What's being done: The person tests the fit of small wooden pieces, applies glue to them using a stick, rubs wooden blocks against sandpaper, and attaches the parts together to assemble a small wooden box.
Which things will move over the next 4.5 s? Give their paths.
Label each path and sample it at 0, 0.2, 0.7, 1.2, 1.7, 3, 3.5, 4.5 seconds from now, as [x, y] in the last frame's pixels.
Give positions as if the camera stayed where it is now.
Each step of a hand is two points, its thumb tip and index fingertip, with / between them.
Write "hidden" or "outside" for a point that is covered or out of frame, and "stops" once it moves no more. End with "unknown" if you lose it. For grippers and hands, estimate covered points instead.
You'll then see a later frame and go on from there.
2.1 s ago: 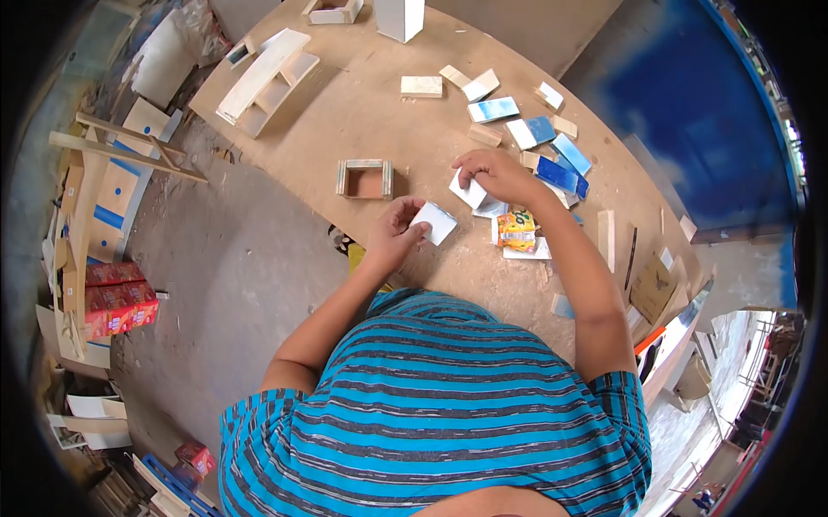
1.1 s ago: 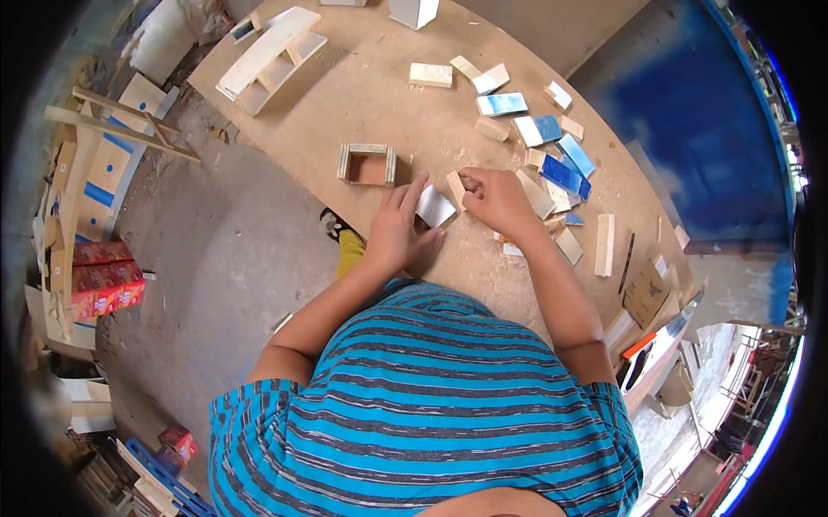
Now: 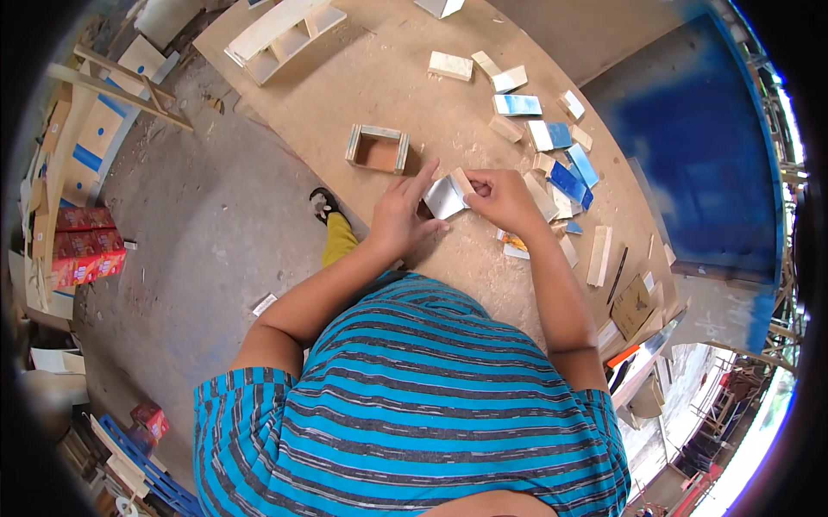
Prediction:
white-faced square wooden block: [442, 199] [442, 200] [445, 202] [443, 220] [442, 222] [453, 207] stops
small wooden block with plain edge: [462, 184] [460, 183] [459, 187] [448, 197] [440, 198] [454, 182] [453, 183] [448, 186]
white and pale blue plywood square: [512, 200] [512, 200] [512, 200] [512, 200] [512, 200] [482, 194] [477, 196] [510, 196]
left hand: [442, 232]/[433, 158] [444, 231]/[434, 156] [442, 241]/[432, 162] [430, 240]/[433, 164] [429, 239]/[432, 164] [447, 232]/[439, 162] [447, 234]/[439, 159] [463, 253]/[444, 170]
right hand: [470, 200]/[462, 178] [467, 200]/[458, 175] [442, 229]/[460, 154] [454, 239]/[446, 167] [454, 242]/[436, 177] [481, 195]/[484, 179] [479, 194]/[476, 185] [522, 199]/[513, 178]

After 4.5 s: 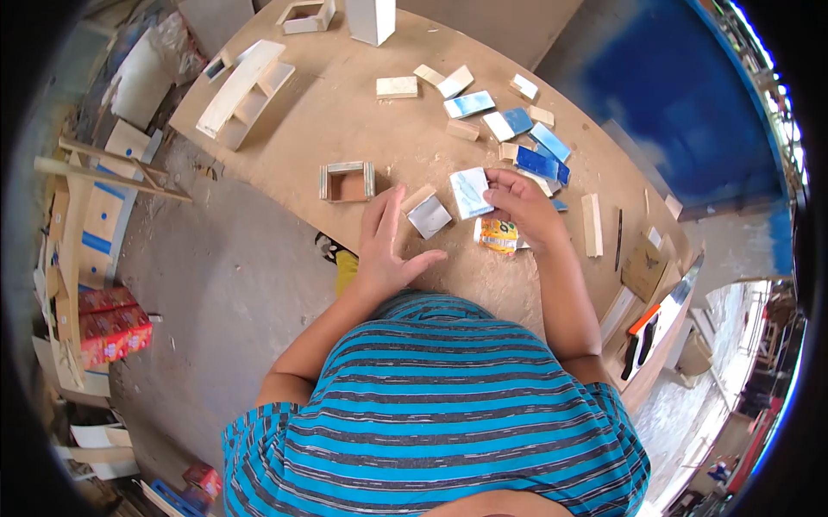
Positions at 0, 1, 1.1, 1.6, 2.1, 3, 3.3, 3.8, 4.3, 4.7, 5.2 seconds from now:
white-faced square wooden block: [430, 217] [430, 217] [430, 217] [430, 217] [430, 217] [429, 218] [451, 222] [465, 232] [467, 230] [468, 238] [461, 237]
small wooden block with plain edge: [417, 198] [417, 198] [417, 198] [417, 198] [417, 198] [416, 197] [453, 190] [466, 193] [462, 192] [473, 202] [470, 198]
white and pale blue plywood square: [471, 193] [506, 293] stops
thin wooden glue stick: hidden [534, 233] [530, 232] [513, 238] [520, 239] [541, 224] [538, 224] [542, 211] [538, 203] [535, 206] [527, 211]
yellow printed glue cup: [497, 233] [497, 233] [497, 233] [490, 245] [492, 246] [495, 268] stops
left hand: [441, 258]/[399, 186] [442, 250]/[401, 183] [453, 257]/[433, 190] [489, 259]/[501, 221] [489, 259]/[500, 222] [428, 241]/[382, 179] [460, 252]/[404, 158] [476, 273]/[411, 152] [477, 268]/[405, 151] [473, 281]/[429, 162] [465, 277]/[435, 164]
right hand: [484, 192]/[474, 174] [537, 250]/[543, 235] [533, 241]/[533, 230] [517, 242]/[516, 235] [541, 232]/[532, 234] [584, 223]/[572, 219] [592, 241]/[578, 226] [595, 238]/[581, 219] [586, 238]/[572, 218] [589, 239]/[574, 219] [580, 255]/[564, 234]

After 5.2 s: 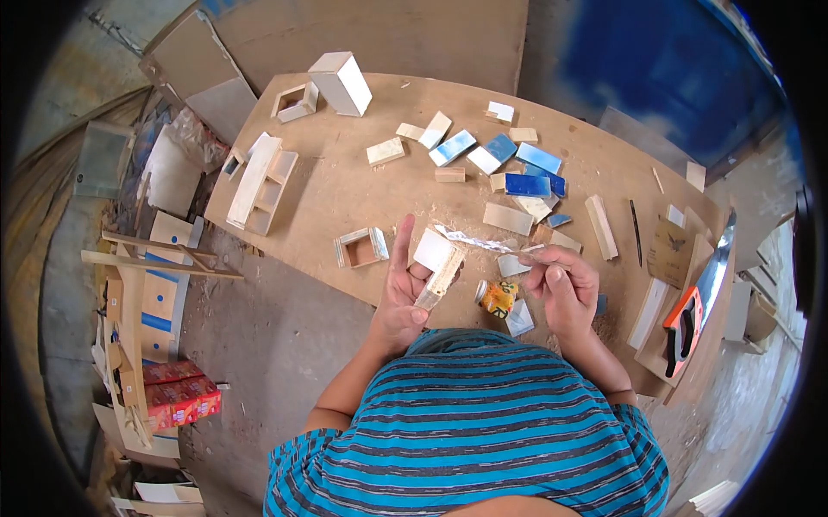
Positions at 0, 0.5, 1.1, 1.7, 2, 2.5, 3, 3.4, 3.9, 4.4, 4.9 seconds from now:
white-faced square wooden block: [439, 280] [436, 272] [435, 277] [445, 292] [442, 297] [448, 307] [437, 303] [424, 291] [417, 281] [473, 291] [436, 281]
small wooden block with plain edge: [436, 247] [424, 237] [424, 241] [439, 256] [443, 258] [447, 267] [444, 268] [435, 253] [420, 252] [478, 270] [427, 259]
thin wooden glue stick: [489, 244] [484, 264] [505, 273] [495, 279] [492, 284] [499, 261] [500, 269] [497, 277] [565, 258] [518, 284] [516, 284]
left hand: [433, 316]/[410, 222] [439, 308]/[392, 218] [436, 314]/[390, 218] [441, 329]/[402, 223] [434, 331]/[416, 228] [431, 341]/[424, 232] [405, 335]/[433, 233] [394, 319]/[424, 230] [409, 307]/[396, 232] [459, 311]/[461, 251] [438, 301]/[398, 245]
right hand: [550, 271]/[534, 255] [530, 305]/[524, 285] [571, 274]/[552, 262] [543, 265]/[525, 261] [548, 275]/[529, 268] [561, 270]/[545, 259] [559, 280]/[544, 268] [558, 299]/[545, 285] [594, 254]/[586, 251] [533, 280]/[526, 278] [525, 321]/[541, 303]

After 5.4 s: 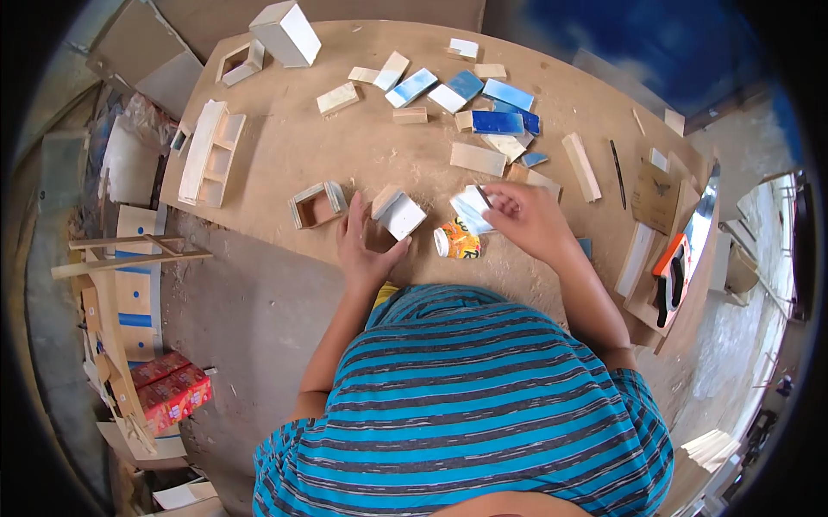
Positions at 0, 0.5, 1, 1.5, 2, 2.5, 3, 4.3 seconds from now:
white-faced square wooden block: [405, 217] [376, 213] [367, 214] [366, 214] [366, 216] [367, 216] [371, 215] [416, 180]
small wooden block with plain edge: [386, 202] [339, 199] [327, 202] [327, 203] [325, 206] [328, 206] [333, 201] [399, 167]
white and pale blue plywood square: [474, 209] [412, 183] [407, 188] [411, 190] [406, 190] [412, 190] [412, 190] [420, 163]
left hand: [406, 240]/[357, 194] [403, 234]/[363, 186] [403, 234]/[364, 187] [404, 234]/[364, 185] [402, 234]/[361, 185] [403, 234]/[362, 185] [405, 233]/[363, 183] [415, 221]/[362, 173]
right hand: [487, 218]/[488, 199] [418, 186]/[421, 174] [412, 195]/[418, 190] [416, 196]/[420, 188] [414, 197]/[420, 192] [431, 209]/[418, 190] [426, 207]/[419, 189] [548, 171]/[546, 160]

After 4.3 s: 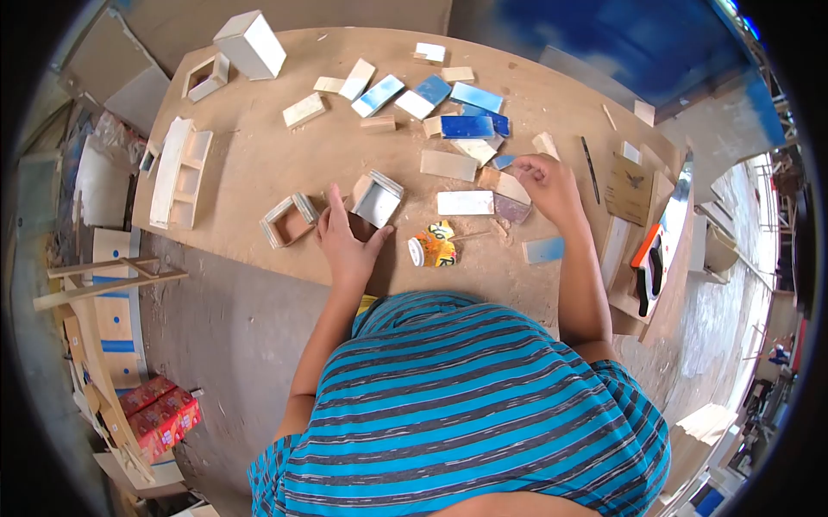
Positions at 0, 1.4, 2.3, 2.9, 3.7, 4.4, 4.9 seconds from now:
small wooden block with plain edge: [360, 190] [360, 190] [360, 190] [360, 190] [360, 190] [366, 202] [371, 203]
dark blue rectangular block: [467, 127] [467, 127] [508, 129] [513, 133] stops
left hand: [388, 231]/[332, 187] [389, 220]/[333, 179] [380, 221]/[328, 179] [380, 239]/[345, 188] [392, 232]/[348, 165] [391, 227]/[359, 200] [392, 227]/[358, 196]
right hand: [520, 173]/[518, 161] [539, 213]/[532, 195] [514, 137]/[514, 109] [390, 171]/[377, 167] [480, 165]/[476, 145] [385, 170]/[375, 166] [387, 175]/[379, 172]

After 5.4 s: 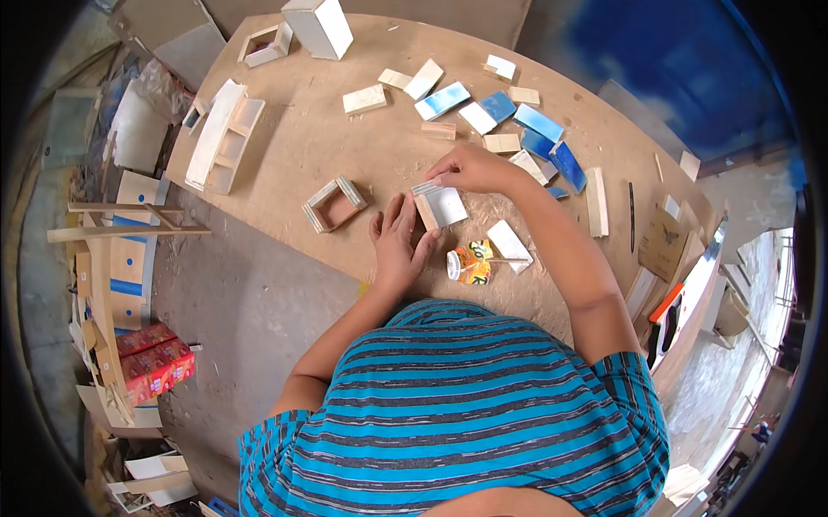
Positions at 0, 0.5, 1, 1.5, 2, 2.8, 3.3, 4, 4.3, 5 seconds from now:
white-faced square wooden block: [446, 207] [446, 207] [446, 207] [446, 207] [446, 207] [420, 205] stops
small wooden block with plain edge: [426, 212] [426, 213] [426, 213] [426, 213] [426, 213] [397, 192] [401, 187] stops
left hand: [436, 233]/[407, 193] [441, 242]/[402, 180] [433, 238]/[403, 170] [439, 238]/[410, 172] [431, 230]/[404, 193] [433, 227]/[377, 178] [426, 225]/[378, 175] stops
right hand: [439, 183]/[430, 179] [451, 188]/[427, 168] [475, 222]/[447, 169] [463, 210]/[443, 166] [471, 183]/[456, 163] [433, 193]/[426, 163] [436, 193]/[426, 175] [440, 197]/[433, 174] [440, 196]/[433, 175] [434, 182]/[444, 182]

